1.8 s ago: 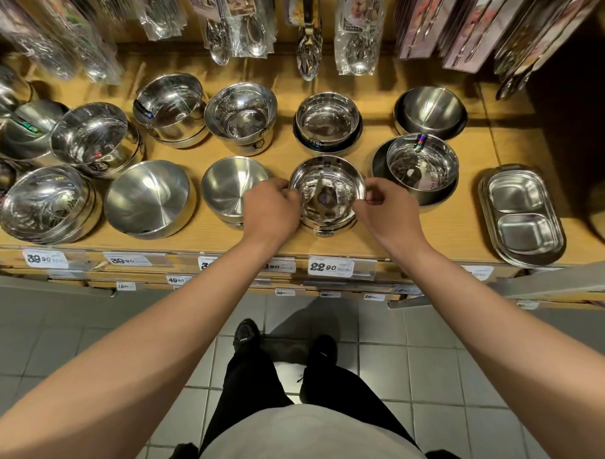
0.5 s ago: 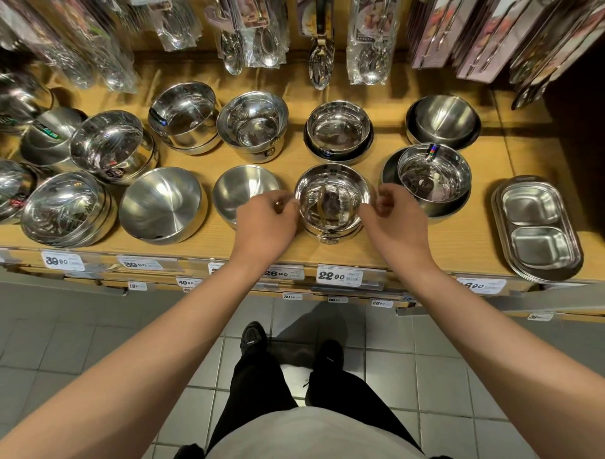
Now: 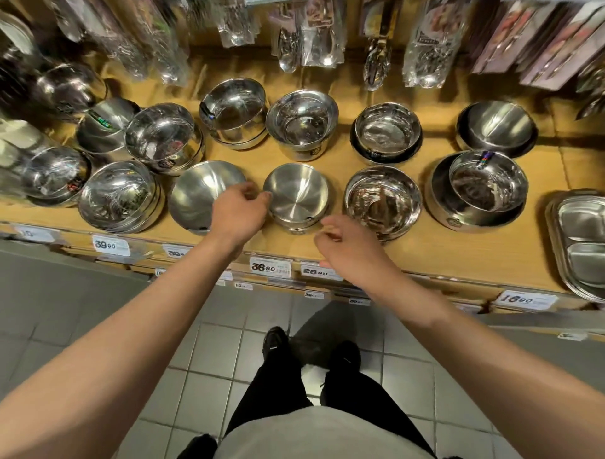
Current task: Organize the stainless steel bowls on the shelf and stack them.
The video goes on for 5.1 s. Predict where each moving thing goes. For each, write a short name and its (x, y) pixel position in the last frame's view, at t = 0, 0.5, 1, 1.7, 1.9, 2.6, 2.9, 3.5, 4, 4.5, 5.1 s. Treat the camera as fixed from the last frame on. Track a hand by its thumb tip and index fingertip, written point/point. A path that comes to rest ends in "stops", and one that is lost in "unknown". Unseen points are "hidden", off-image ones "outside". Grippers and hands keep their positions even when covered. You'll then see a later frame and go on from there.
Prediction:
stack of small brushed steel bowls: (297, 195) (290, 199) (293, 200) (284, 202) stops
large brushed steel bowl: (205, 196) (205, 196) (205, 196) (205, 196) (205, 196) (205, 196) (205, 196) (200, 205) (197, 206) (192, 203) (190, 204)
left hand: (270, 191)/(263, 192) (260, 189)/(270, 192) (269, 187)/(276, 194) (204, 185)/(214, 200) (153, 188)/(165, 189) (60, 235)/(69, 239) (49, 220)/(56, 223) (111, 215)/(117, 216) (101, 212)/(109, 210) (101, 209)/(109, 213) (54, 190)/(60, 197)
right hand: (313, 233)/(309, 224) (300, 211)/(308, 197) (312, 217)/(318, 218) (298, 208)/(312, 205) (237, 172)/(244, 163) (183, 225)/(191, 218) (209, 226)/(203, 241) (215, 231)/(226, 228) (216, 232)/(222, 225) (207, 228)/(220, 222) (197, 211)/(213, 198)

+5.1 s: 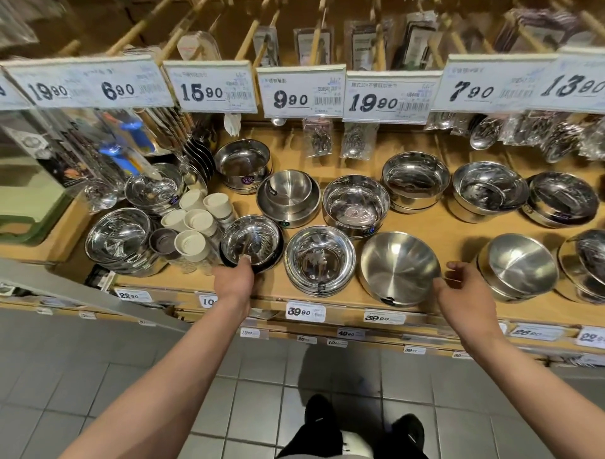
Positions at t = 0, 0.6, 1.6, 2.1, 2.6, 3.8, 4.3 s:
shiny straight-sided steel bowl: (251, 241) (249, 250) (253, 243) (342, 226) (563, 268) outside outside
left hand: (246, 257)/(236, 263) (246, 265)/(221, 267) (246, 256)/(227, 247) (323, 241)/(314, 219) (523, 265)/(516, 240) (601, 256)/(593, 250) (599, 255)/(595, 254)
right hand: (431, 277)/(440, 264) (402, 267)/(405, 259) (421, 280)/(416, 277) (457, 264)/(446, 258) (604, 278)/(592, 273) outside outside

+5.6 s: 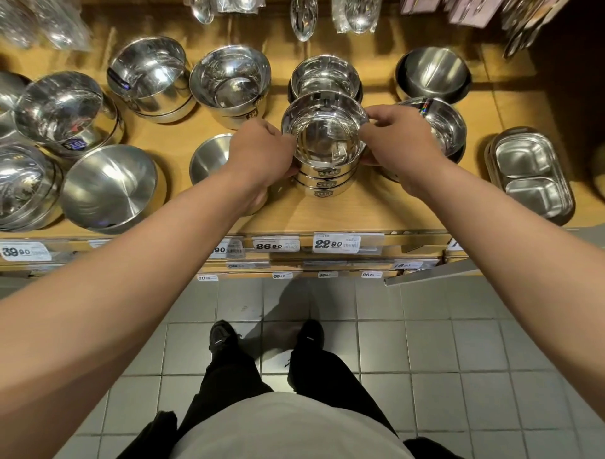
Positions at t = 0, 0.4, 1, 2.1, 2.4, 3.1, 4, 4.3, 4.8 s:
shiny straight-sided steel bowl: (437, 127) (437, 127) (437, 127) (437, 127) (425, 130) (433, 159) (438, 158) (416, 171) (374, 99)
large brushed steel bowl: (433, 147) (433, 147) (433, 147) (433, 147) (413, 145) (423, 174) (434, 175) stops
left hand: (286, 137)/(285, 141) (286, 132)/(291, 138) (284, 125)/(291, 132) (272, 132)/(281, 140) (275, 143)/(286, 150) (300, 170)/(308, 168) (375, 168)/(387, 163) (405, 118)/(419, 125) (350, 103)/(349, 91)
right hand: (358, 126)/(345, 118) (354, 132)/(341, 119) (358, 136)/(339, 130) (441, 145)/(439, 138) (433, 167)/(459, 155) (445, 192)/(472, 182) (482, 145)/(477, 138) (465, 146)/(463, 129) (439, 98)/(422, 97)

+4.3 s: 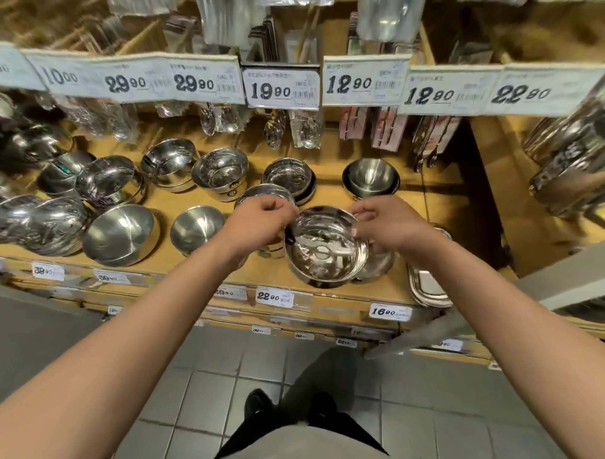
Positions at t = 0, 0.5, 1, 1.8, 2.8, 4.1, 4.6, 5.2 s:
shiny straight-sided steel bowl: (326, 246) (286, 194) (262, 194) (262, 202) stops
small brushed steel bowl: (372, 176) (372, 176) (372, 176) (372, 176) (372, 176) (366, 193) (339, 204) (291, 189)
left hand: (295, 211)/(299, 217) (259, 199)/(261, 191) (237, 186)/(236, 192) (237, 202)/(242, 199) (221, 175)/(228, 165) (270, 179)/(279, 172) (294, 178)/(300, 182) (261, 196)/(265, 194)
right hand: (346, 232)/(340, 221) (306, 202)/(310, 199) (281, 198)/(287, 190) (283, 207)/(288, 204) (349, 190)/(348, 195) (366, 200)/(384, 198) (363, 205)/(364, 196) (315, 187)/(323, 177)

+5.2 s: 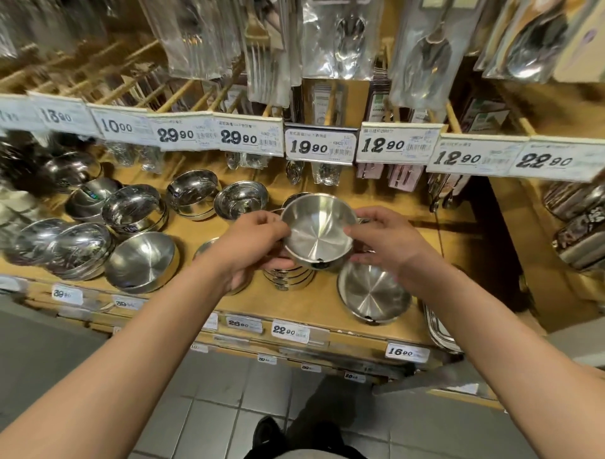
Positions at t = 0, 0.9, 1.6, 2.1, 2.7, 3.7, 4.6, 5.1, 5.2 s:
small brushed steel bowl: (318, 230) (250, 214) (213, 249) (212, 249) (217, 253) (215, 247) (207, 233) stops
stack of small brushed steel bowls: (217, 260) (217, 260) (217, 260) (217, 260) (217, 260) (212, 270) (206, 257) (207, 251) (207, 251)
left hand: (288, 236)/(292, 233) (212, 212)/(221, 218) (184, 247)/(195, 252) (190, 243)/(199, 248) (196, 242)/(204, 246) (191, 235)/(204, 243) (187, 225)/(199, 234) (201, 228)/(209, 237) (221, 231)/(229, 238)
right hand: (342, 230)/(348, 219) (268, 218)/(275, 203) (223, 255)/(224, 242) (219, 258)/(222, 242) (230, 266)/(234, 255) (237, 256)/(233, 251) (232, 239)/(222, 245) (275, 273)/(263, 275) (298, 271)/(289, 271)

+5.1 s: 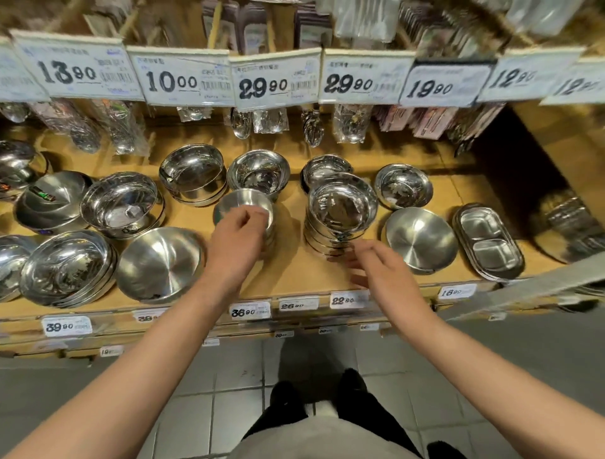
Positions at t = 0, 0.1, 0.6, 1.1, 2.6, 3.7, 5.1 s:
flared wide-rim steel bowl: (403, 186) (403, 186) (403, 186) (402, 185) (320, 168) (253, 209) (249, 222)
shiny straight-sided steel bowl: (327, 168) (327, 168) (327, 168) (327, 168) (327, 168) (345, 173) (345, 189)
left hand: (264, 210)/(273, 219) (287, 209)/(298, 215) (363, 166)/(371, 166) (328, 179)/(343, 172) (281, 185)/(291, 179) (224, 237)/(231, 227) (210, 238)/(217, 237)
right hand: (356, 243)/(343, 248) (387, 235)/(374, 238) (448, 195)/(445, 203) (418, 186)/(416, 192) (409, 171)/(403, 173) (363, 178)/(366, 179) (369, 191)/(373, 190)

